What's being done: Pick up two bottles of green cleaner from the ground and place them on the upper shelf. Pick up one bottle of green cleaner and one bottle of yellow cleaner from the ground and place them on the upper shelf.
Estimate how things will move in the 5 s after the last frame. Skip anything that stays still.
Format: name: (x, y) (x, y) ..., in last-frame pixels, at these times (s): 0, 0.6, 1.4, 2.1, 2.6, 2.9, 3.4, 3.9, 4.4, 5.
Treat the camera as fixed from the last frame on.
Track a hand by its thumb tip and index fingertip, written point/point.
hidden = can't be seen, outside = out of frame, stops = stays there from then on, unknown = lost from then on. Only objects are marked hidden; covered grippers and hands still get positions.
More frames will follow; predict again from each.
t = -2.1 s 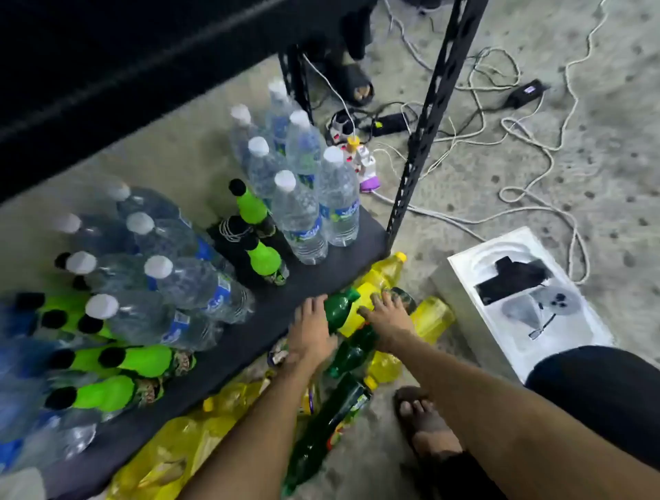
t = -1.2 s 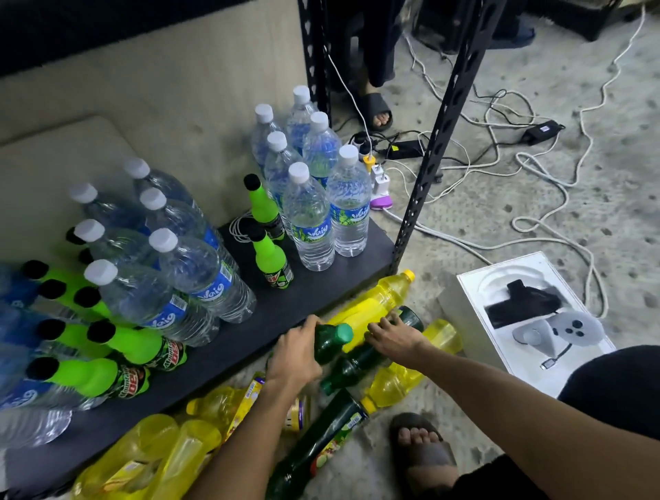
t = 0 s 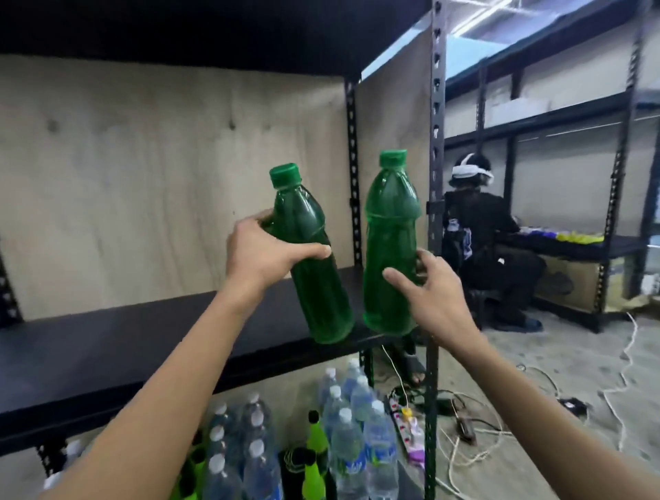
green cleaner bottle: (311, 258) (323, 231) (325, 232) (327, 282) (327, 282) (327, 282) (327, 282) (327, 282) (327, 282) hidden
green cleaner bottle: (391, 247) (355, 220) (354, 228) (349, 220) stops
green cleaner bottle: outside outside outside outside outside outside outside (305, 477) (316, 236) (324, 238)
yellow cleaner bottle: outside outside outside outside outside outside outside (394, 436) (370, 248) (362, 239)
left hand: (331, 251)/(301, 221) (339, 223)/(319, 212) (330, 245)/(309, 227) outside outside outside outside (318, 452)/(294, 447) (334, 227)/(305, 223) (339, 230)/(317, 225)
right hand: (384, 269)/(398, 253) (352, 230)/(366, 228) (348, 249)/(364, 242) outside outside outside outside (380, 451)/(393, 422) (351, 247)/(373, 236) (344, 233)/(365, 237)

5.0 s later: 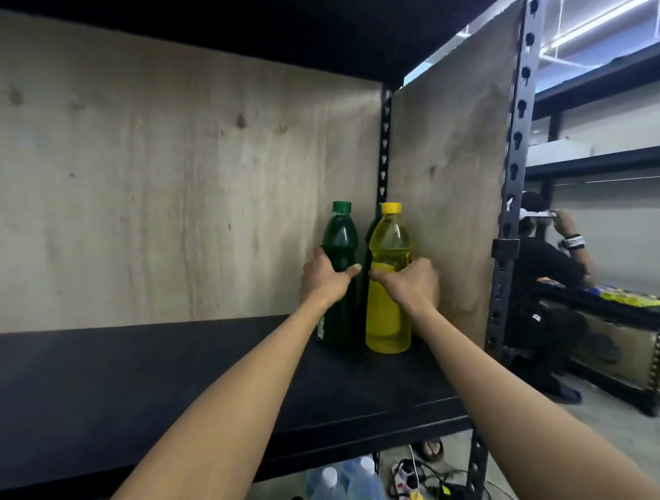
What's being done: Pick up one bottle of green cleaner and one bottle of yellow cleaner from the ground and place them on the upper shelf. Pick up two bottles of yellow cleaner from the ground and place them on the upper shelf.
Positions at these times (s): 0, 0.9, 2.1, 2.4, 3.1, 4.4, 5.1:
green cleaner bottle: (338, 273) (342, 254) stops
yellow cleaner bottle: outside outside outside outside outside (418, 291) (416, 291)
yellow cleaner bottle: outside outside outside outside outside (343, 291) (348, 286)
left hand: (359, 264)/(330, 254) outside outside outside outside (341, 293)/(373, 297) (374, 348)/(333, 323)
right hand: (366, 270)/(393, 278) outside outside outside outside (398, 293)/(430, 302) (391, 322)/(424, 333)

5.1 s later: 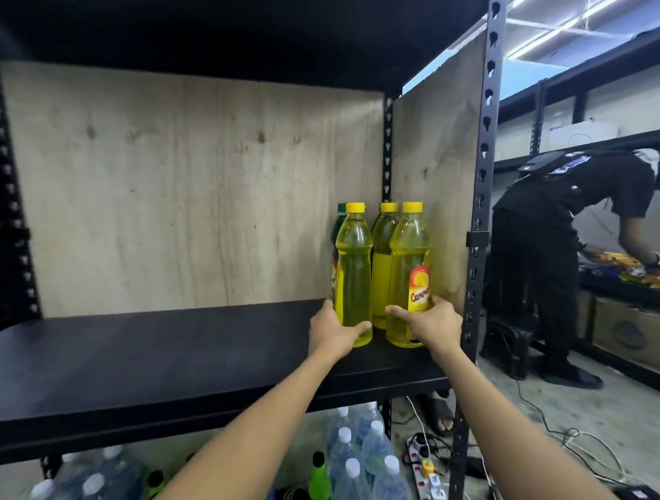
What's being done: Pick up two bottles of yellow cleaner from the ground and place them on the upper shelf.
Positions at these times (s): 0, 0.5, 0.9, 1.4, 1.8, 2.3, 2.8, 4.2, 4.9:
yellow cleaner bottle: outside outside outside outside outside outside outside (379, 283) (377, 280)
yellow cleaner bottle: hidden hidden outside outside outside outside outside (313, 271) (310, 271)
left hand: (373, 322)/(341, 303) (326, 398)/(315, 350) outside outside outside outside outside (334, 295)/(302, 281) (205, 481)/(174, 432)
right hand: (386, 301)/(415, 310) (392, 367)/(421, 338) outside outside outside outside outside (362, 298)/(401, 274) (270, 470)/(307, 403)

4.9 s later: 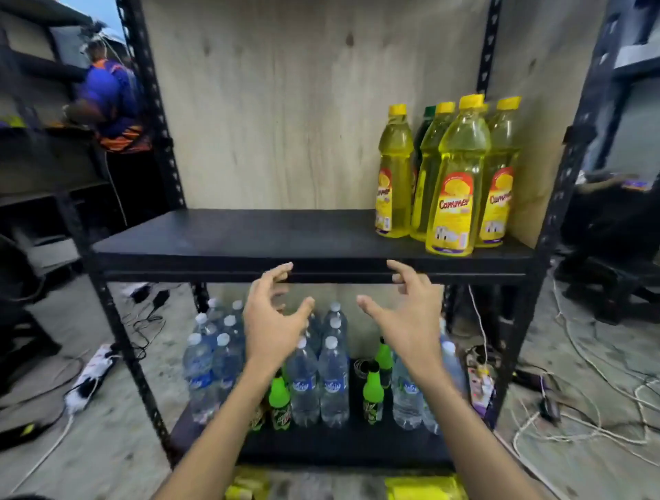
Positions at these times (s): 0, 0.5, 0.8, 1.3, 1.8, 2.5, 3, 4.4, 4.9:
yellow cleaner bottle: outside outside outside outside outside (316, 400) (393, 201) (404, 185) (408, 189)
yellow cleaner bottle: outside outside outside outside outside (246, 434) (306, 203) (376, 169) (376, 175)
left hand: (312, 302)/(294, 266) outside outside outside outside (265, 451)/(236, 425) (328, 223)/(293, 196) (387, 187)/(374, 169) (324, 225)/(322, 197)
right hand: (357, 299)/(385, 263) outside/(243, 467) outside/(216, 487) outside outside (292, 435)/(323, 387) (363, 226)/(420, 185) (379, 198)/(428, 175) (368, 230)/(412, 198)

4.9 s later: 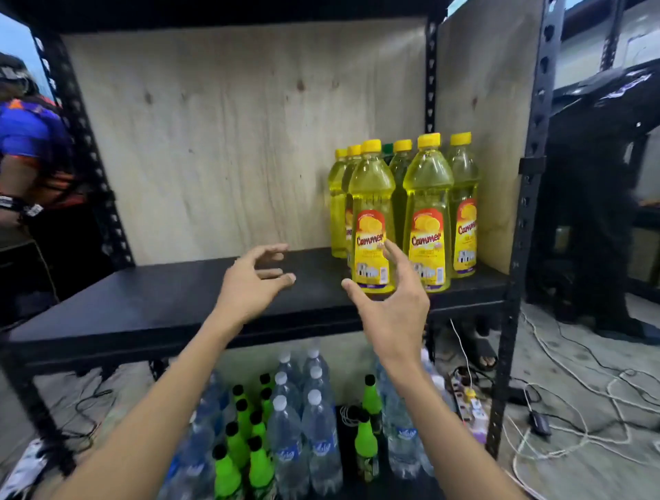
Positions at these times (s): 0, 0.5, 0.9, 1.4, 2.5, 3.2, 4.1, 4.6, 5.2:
yellow cleaner bottle: outside outside outside outside outside outside (289, 394) (267, 208) (305, 216)
yellow cleaner bottle: outside outside outside outside outside outside (440, 355) (351, 205) (340, 226)
left hand: (295, 278)/(290, 248) outside outside outside outside outside (325, 412)/(296, 372) (302, 209)/(274, 191) (315, 200)/(309, 199)
right hand: (345, 281)/(387, 242) outside outside outside outside outside (410, 397)/(437, 366) (305, 220)/(352, 199) (302, 236)/(343, 214)

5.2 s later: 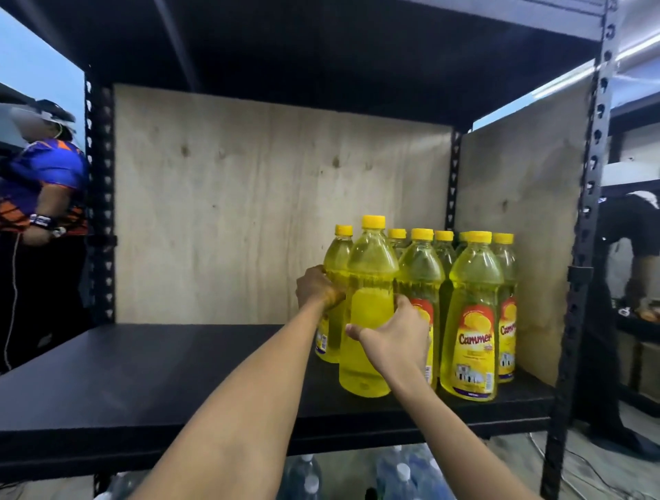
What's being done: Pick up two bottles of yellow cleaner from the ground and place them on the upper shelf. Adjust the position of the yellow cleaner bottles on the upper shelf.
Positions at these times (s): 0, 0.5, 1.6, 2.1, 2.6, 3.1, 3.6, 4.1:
yellow cleaner bottle: (369, 307) (364, 315) (352, 324) (237, 262) (165, 264) (159, 277) stops
left hand: (350, 279)/(340, 275) (319, 317)/(327, 294) (380, 376)/(352, 333) (253, 333)/(215, 290) (174, 320)/(160, 291) (164, 333)/(159, 307) (163, 334)/(153, 306) (266, 337)/(266, 318)
right hand: (343, 320)/(388, 300) (336, 329)/(380, 305) (347, 289)/(346, 242) (209, 219)/(253, 189) (142, 227)/(185, 211) (129, 245)/(172, 223) (130, 262)/(180, 232) (289, 273)/(298, 254)

